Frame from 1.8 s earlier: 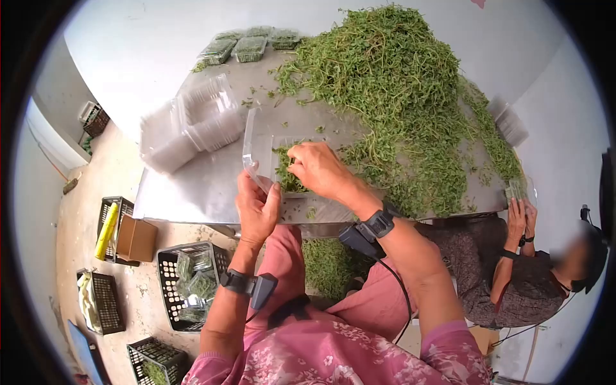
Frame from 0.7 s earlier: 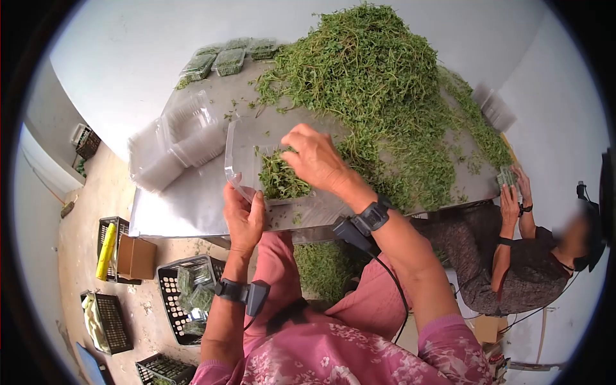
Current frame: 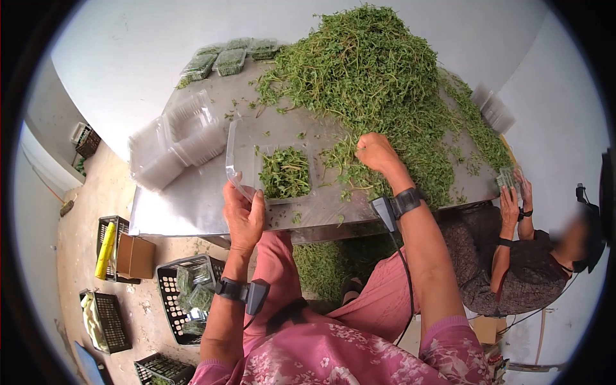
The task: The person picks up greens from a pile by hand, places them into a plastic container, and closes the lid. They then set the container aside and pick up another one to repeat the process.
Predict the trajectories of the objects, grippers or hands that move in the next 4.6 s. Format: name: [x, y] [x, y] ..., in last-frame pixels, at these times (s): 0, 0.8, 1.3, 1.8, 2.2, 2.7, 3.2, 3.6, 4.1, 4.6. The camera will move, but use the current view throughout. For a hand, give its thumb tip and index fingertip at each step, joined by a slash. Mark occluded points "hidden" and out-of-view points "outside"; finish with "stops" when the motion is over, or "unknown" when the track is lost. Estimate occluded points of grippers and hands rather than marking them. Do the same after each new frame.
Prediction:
bunch of green sprigs: [346, 152] [320, 141] [291, 164] [282, 170] [281, 172] hidden hidden hidden hidden hidden
bunch of green sprigs: hidden hidden hidden hidden hidden hidden hidden [340, 155] [336, 151] [355, 170]
right hand: [358, 155]/[362, 150] [323, 145]/[323, 145] [303, 167]/[308, 161] [291, 171]/[289, 164] [290, 187]/[286, 189] [284, 177]/[276, 160] [290, 168]/[285, 154] [340, 158]/[357, 151] [342, 149]/[345, 148] [363, 172]/[364, 166]

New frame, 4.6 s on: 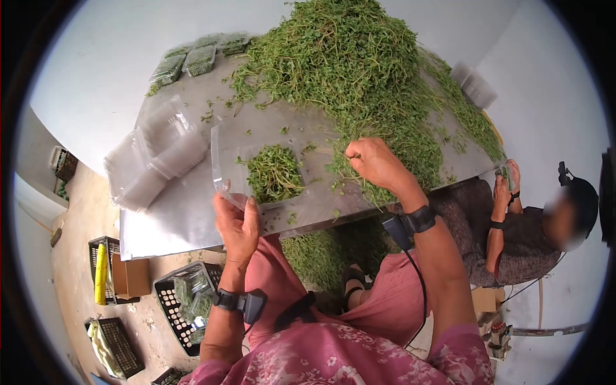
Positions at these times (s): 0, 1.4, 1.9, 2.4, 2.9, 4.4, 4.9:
bunch of green sprigs: [345, 162] [288, 158] [278, 168] [274, 172] hidden hidden hidden
right hand: [353, 163]/[354, 157] [291, 159]/[296, 159] [290, 173]/[288, 152] [291, 172]/[288, 175] [316, 151]/[312, 136] [302, 162]/[302, 164] [300, 171]/[299, 175]

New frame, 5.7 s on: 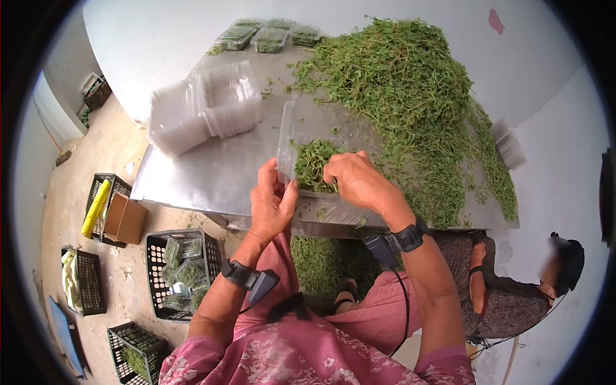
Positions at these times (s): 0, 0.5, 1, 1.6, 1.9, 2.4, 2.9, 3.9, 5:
right hand: [342, 177]/[332, 179] [341, 180]/[348, 172] [334, 176]/[340, 175] [331, 162]/[338, 158] [324, 176]/[329, 166] [397, 150]/[395, 137] [422, 159]/[416, 147] [398, 149]/[393, 141] [397, 146]/[406, 150]

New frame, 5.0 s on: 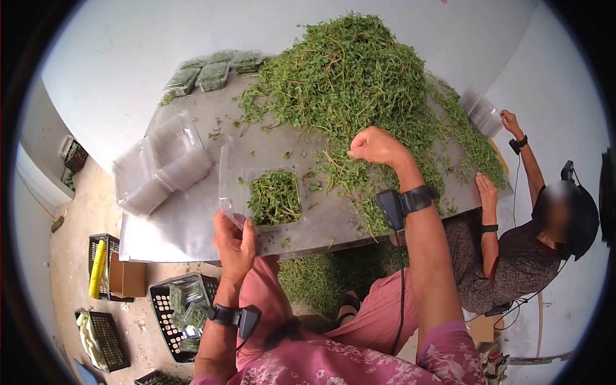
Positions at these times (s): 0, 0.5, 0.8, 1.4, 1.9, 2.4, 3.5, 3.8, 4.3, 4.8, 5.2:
bunch of green sprigs: [343, 163] [336, 163] [342, 159] [335, 161] [334, 164] [339, 164] [336, 167] [302, 164] [276, 189] [265, 200] [261, 200]
right hand: [351, 154]/[361, 156] [341, 163]/[342, 160] [347, 150]/[350, 153] [339, 151]/[345, 154] [337, 160]/[347, 165] [345, 159]/[351, 159] [345, 165]/[349, 165] [301, 160]/[306, 162] [281, 183]/[280, 173] [271, 199]/[262, 183] [261, 203]/[250, 183]

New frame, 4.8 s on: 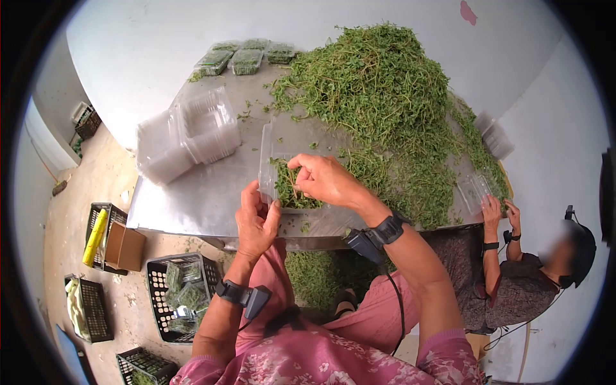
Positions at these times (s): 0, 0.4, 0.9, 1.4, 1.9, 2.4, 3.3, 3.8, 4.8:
right hand: [300, 183]/[292, 167] [289, 185]/[280, 165] [291, 187]/[290, 182] [339, 163]/[342, 164] [300, 168]/[308, 169] [295, 170]/[298, 166] [286, 183]/[289, 183] [344, 149]/[350, 151] [372, 158]/[385, 164]

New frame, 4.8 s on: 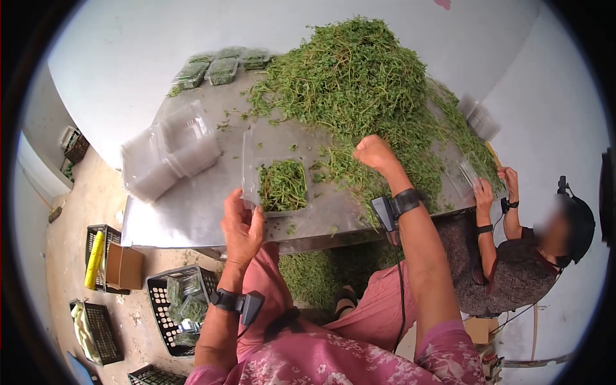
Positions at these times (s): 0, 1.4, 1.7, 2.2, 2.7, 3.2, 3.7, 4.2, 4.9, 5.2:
bunch of green sprigs: [350, 159] [333, 163] [327, 168] [332, 163] [315, 161] [283, 177] [279, 179] [274, 182] hidden hidden
right hand: [353, 153]/[366, 158] [339, 160]/[353, 163] [324, 173]/[342, 170] [340, 162]/[344, 159] [318, 155]/[324, 156] [285, 175]/[291, 165] [282, 180]/[284, 168] [276, 180]/[284, 181] [278, 202]/[282, 182] [288, 187]/[287, 169]

